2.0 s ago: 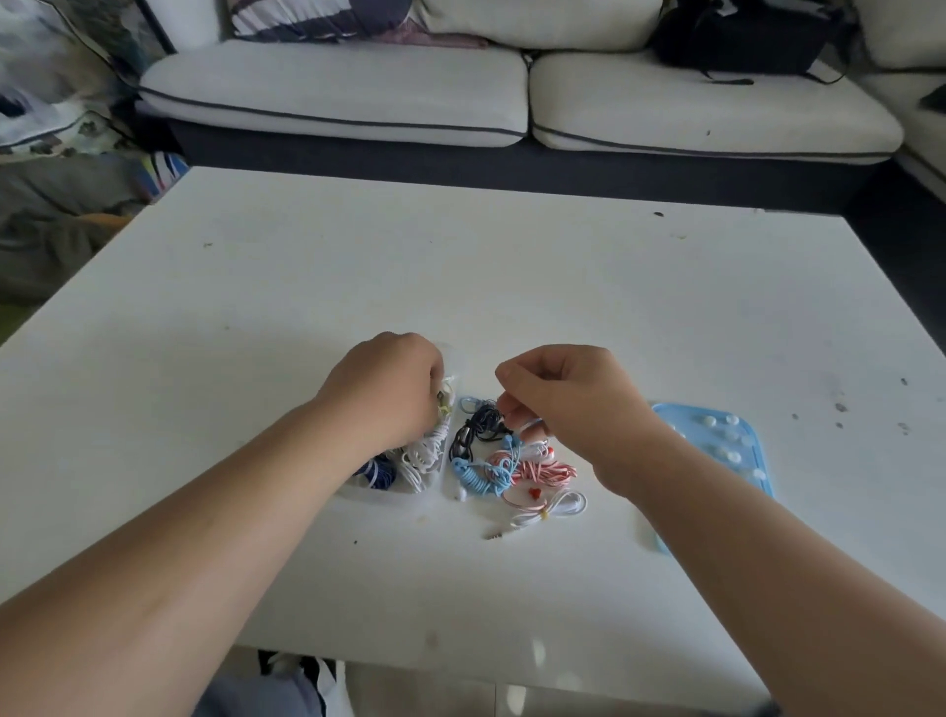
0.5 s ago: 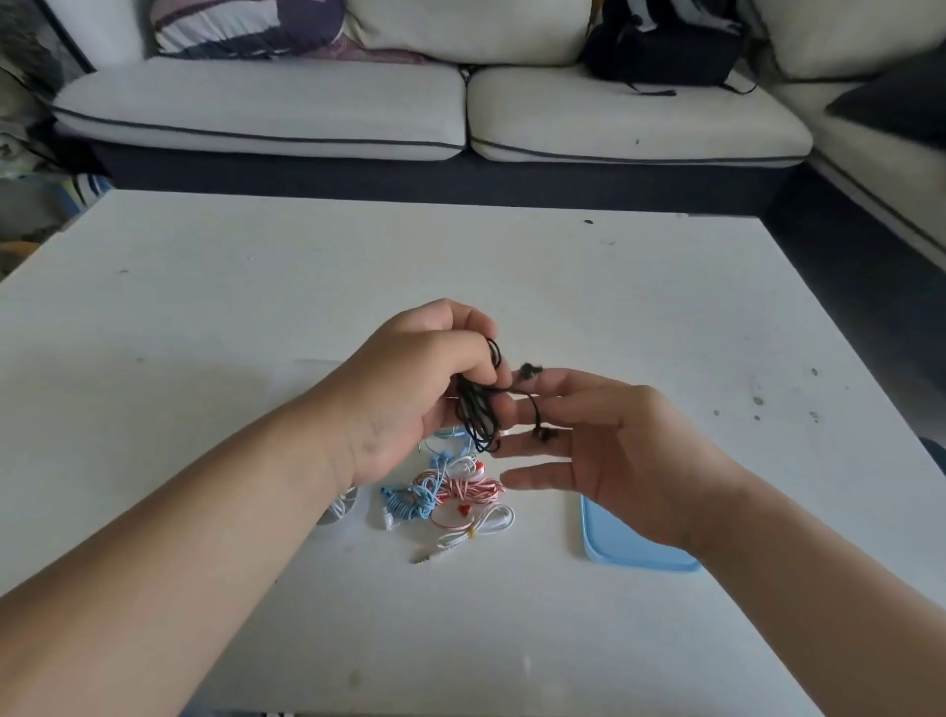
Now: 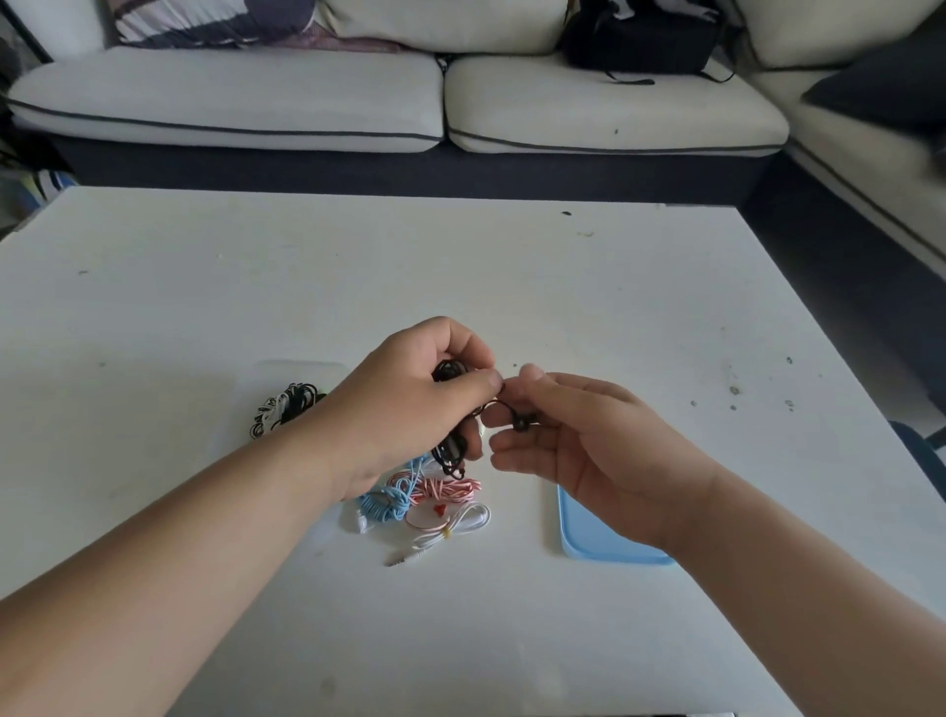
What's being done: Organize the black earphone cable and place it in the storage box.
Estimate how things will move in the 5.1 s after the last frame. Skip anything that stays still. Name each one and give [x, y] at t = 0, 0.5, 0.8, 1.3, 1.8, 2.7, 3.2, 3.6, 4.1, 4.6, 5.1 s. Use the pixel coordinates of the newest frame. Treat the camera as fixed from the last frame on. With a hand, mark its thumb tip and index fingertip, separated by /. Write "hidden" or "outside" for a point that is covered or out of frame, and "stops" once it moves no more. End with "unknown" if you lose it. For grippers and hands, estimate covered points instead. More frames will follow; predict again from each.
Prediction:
black earphones: [454, 414] [452, 405] [450, 395] [461, 405] [496, 415] [552, 428] [570, 436] [557, 433] [581, 452] [553, 443] [513, 423]
white silicone ear tip: hidden hidden hidden hidden hidden hidden hidden hidden hidden [630, 413] [569, 393]
left hand: [494, 378]/[493, 371] [491, 375]/[501, 380] [480, 361]/[476, 355] [490, 370]/[501, 352] [527, 378]/[538, 366] [572, 394]/[590, 384] [588, 405]/[604, 399] [576, 407]/[595, 394] [591, 426]/[618, 421] [571, 411]/[589, 400] [542, 386]/[556, 372]
right hand: [523, 382]/[489, 404] [526, 427]/[498, 381] [528, 385]/[504, 384] [525, 400]/[512, 390] [537, 415]/[536, 417] [671, 390]/[653, 398] [672, 437]/[666, 449] [672, 406]/[656, 415] [658, 461]/[645, 466] [644, 421]/[637, 416] [587, 409]/[565, 396]

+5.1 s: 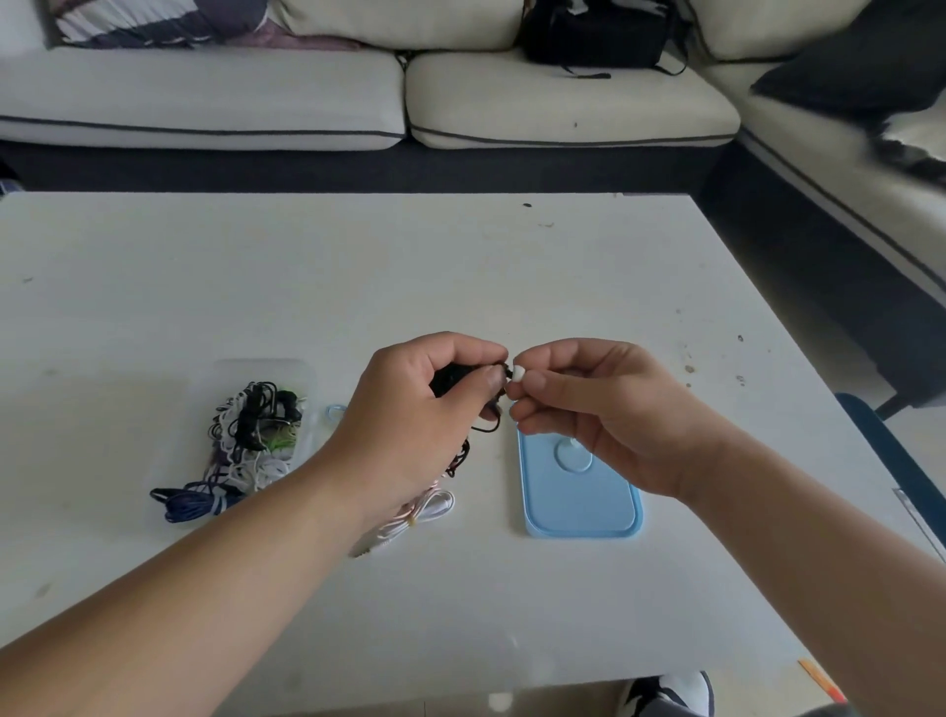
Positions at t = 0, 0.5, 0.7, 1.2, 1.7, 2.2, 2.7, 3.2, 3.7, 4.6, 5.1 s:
black earphones: [463, 404] [453, 393] [452, 394] [462, 412] [465, 414] [484, 420] [480, 419] [481, 429] [482, 413] [485, 426] [487, 414]
white silicone ear tip: [517, 373] [504, 365] [505, 367] [518, 372] [517, 371] [541, 370] [536, 370] [533, 374] [534, 363] [530, 371] [528, 361]
left hand: [492, 368]/[505, 354] [482, 362]/[494, 349] [484, 362]/[497, 350] [493, 371]/[508, 360] [494, 372]/[503, 361] [513, 372]/[528, 364] [509, 371]/[526, 370] [513, 376]/[533, 377] [510, 365]/[522, 356] [514, 372]/[529, 372] [507, 365]/[519, 356]
right hand: [534, 387]/[515, 377] [518, 379]/[504, 371] [518, 382]/[497, 376] [525, 386]/[513, 383] [528, 384]/[515, 369] [554, 385]/[534, 372] [549, 380]/[530, 372] [543, 381]/[538, 367] [552, 380]/[532, 369] [542, 379]/[534, 370] [543, 366]/[529, 378]

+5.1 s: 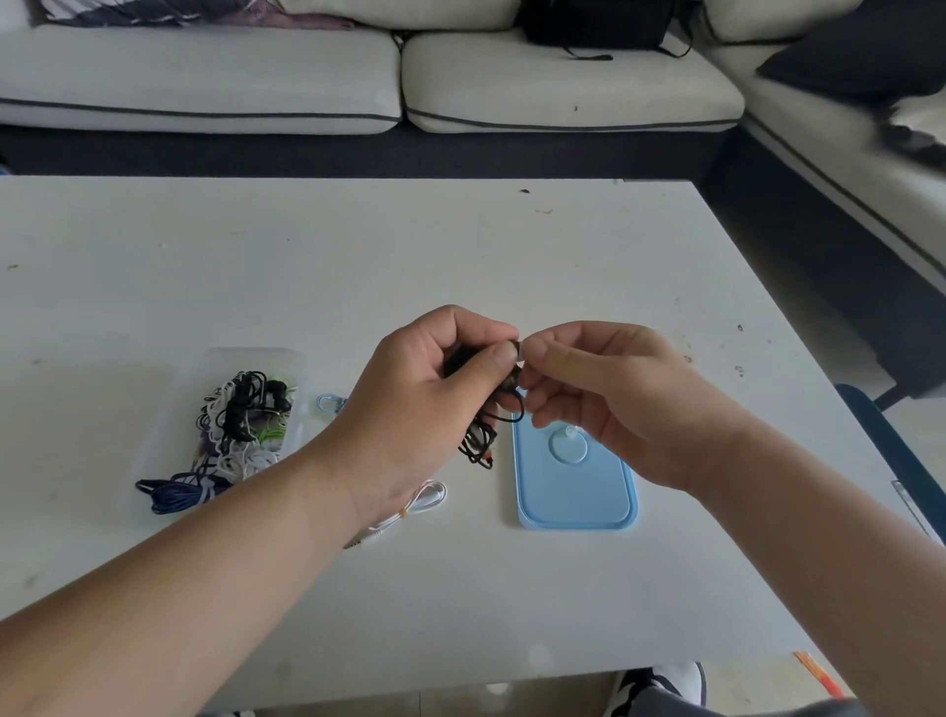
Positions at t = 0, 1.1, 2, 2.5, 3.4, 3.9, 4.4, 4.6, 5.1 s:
black earphones: [477, 405] [479, 434] [468, 411] [473, 409] [467, 402] [466, 399] [457, 401] stops
white silicone ear tip: [520, 350] [519, 385] [503, 356] [510, 354] [500, 347] [501, 345] [497, 348] [492, 352] [503, 361]
left hand: [498, 355]/[511, 346] [508, 382]/[512, 379] [499, 385]/[495, 347] [505, 385]/[502, 340] [494, 373]/[488, 333] [497, 371]/[488, 335] [489, 376]/[483, 340] [488, 380]/[481, 344] [490, 384]/[487, 336]
right hand: [535, 356]/[521, 368] [583, 419]/[569, 428] [526, 380]/[520, 366] [535, 379]/[528, 374] [522, 373]/[516, 373] [528, 355]/[515, 366] [524, 370]/[512, 360] [519, 376]/[506, 369] [523, 380]/[509, 378]

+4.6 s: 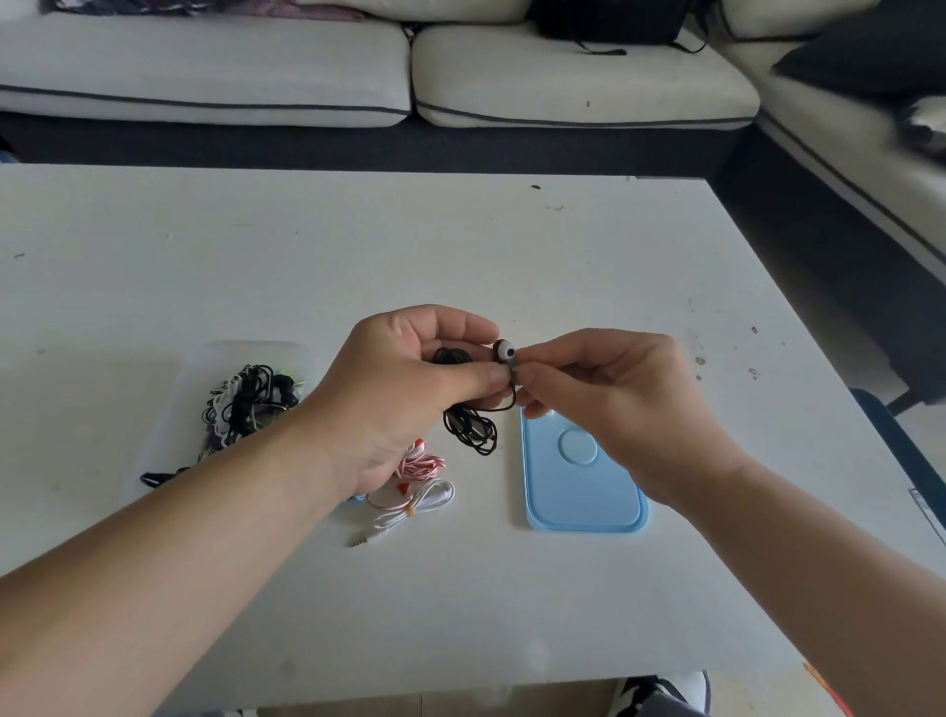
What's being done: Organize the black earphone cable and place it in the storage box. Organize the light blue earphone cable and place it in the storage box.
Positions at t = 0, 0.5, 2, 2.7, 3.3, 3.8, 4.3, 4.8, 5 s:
black earphones: [466, 402] [469, 406] [282, 402] [285, 408] [264, 408] [263, 384] [283, 391] [259, 391] [250, 390]
light blue earphones: hidden hidden [340, 481] [340, 481] [340, 481] [340, 481] [340, 481] [340, 481] [347, 458]
white silicone ear tip: [506, 350] [517, 360] [319, 355] [319, 350] [302, 351] hidden hidden hidden hidden
white silicone ear tip: [514, 368] [523, 376] [332, 370] [333, 367] [318, 365] hidden hidden hidden hidden
left hand: [500, 379]/[494, 342] [503, 383]/[501, 334] [309, 375]/[300, 318] [313, 378]/[312, 330] [293, 375]/[288, 329] [260, 372]/[262, 358] [251, 370]/[255, 388] [323, 398]/[334, 381] [366, 478]/[382, 440]
right hand: [532, 375]/[520, 367] [537, 380]/[522, 377] [343, 370]/[336, 372] [358, 369]/[335, 360] [329, 363]/[327, 363] [310, 381]/[306, 391] [347, 372]/[337, 381] [387, 393]/[378, 405] [409, 410]/[402, 427]

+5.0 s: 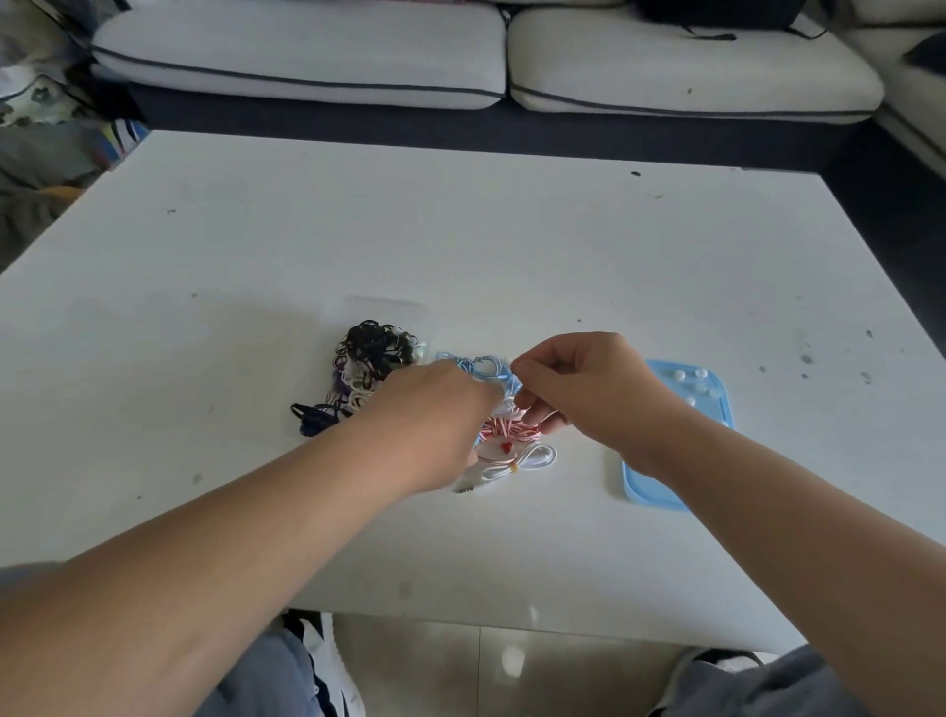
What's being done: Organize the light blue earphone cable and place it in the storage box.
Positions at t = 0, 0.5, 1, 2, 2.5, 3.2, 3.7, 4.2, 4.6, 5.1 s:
light blue earphones: [464, 412] [493, 354] [493, 339] [646, 356] [656, 373] [593, 333] [577, 311] [579, 307] [578, 308] [584, 321]
white silicone ear tip: [719, 424] [719, 424] [719, 424] [719, 424] [720, 420] [680, 320] [655, 297] [656, 290] [652, 292] [652, 305]
left hand: [481, 432]/[494, 399] [516, 372]/[517, 358] [529, 320]/[543, 317] [688, 359]/[686, 356] [696, 374]/[701, 366] [646, 324]/[649, 308] [624, 302]/[633, 291] [623, 294]/[631, 285] [623, 294]/[628, 287] [628, 306]/[639, 296]
right hand: [529, 372]/[521, 387] [541, 398]/[518, 392] [549, 361]/[528, 334] [777, 359]/[768, 361] [739, 427]/[727, 437] [687, 333]/[672, 333] [661, 311]/[646, 315] [667, 307]/[648, 307] [658, 305]/[642, 310] [671, 307]/[625, 318]

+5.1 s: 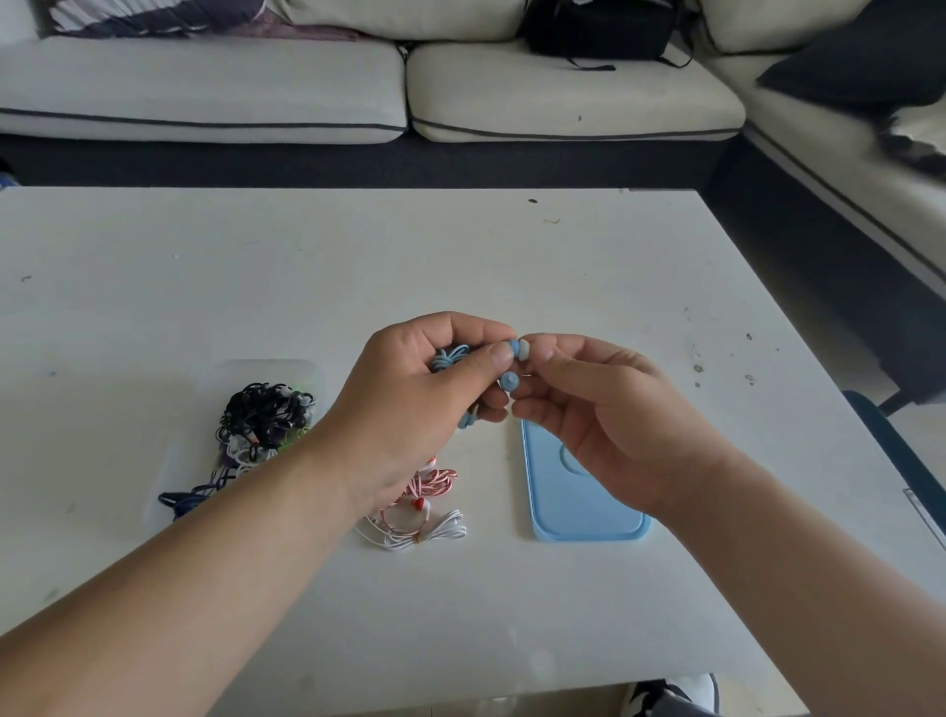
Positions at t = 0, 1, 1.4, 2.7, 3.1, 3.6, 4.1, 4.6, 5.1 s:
light blue earphones: [460, 373] [462, 381] [463, 384] [463, 388] [463, 391] [459, 386] [459, 386] [468, 416] [492, 447]
left hand: [500, 354]/[510, 342] [501, 362]/[513, 357] [503, 364]/[518, 359] [508, 367]/[513, 362] [504, 373]/[515, 370] [501, 368]/[509, 362] [501, 378]/[506, 357] [500, 380]/[499, 357] [532, 396]/[543, 390]
right hand: [539, 351]/[507, 361] [529, 372]/[519, 355] [547, 366]/[522, 364] [544, 371]/[531, 360] [545, 377]/[530, 367] [549, 373]/[530, 362] [543, 371]/[528, 359] [531, 405]/[522, 399] [552, 409]/[546, 396]

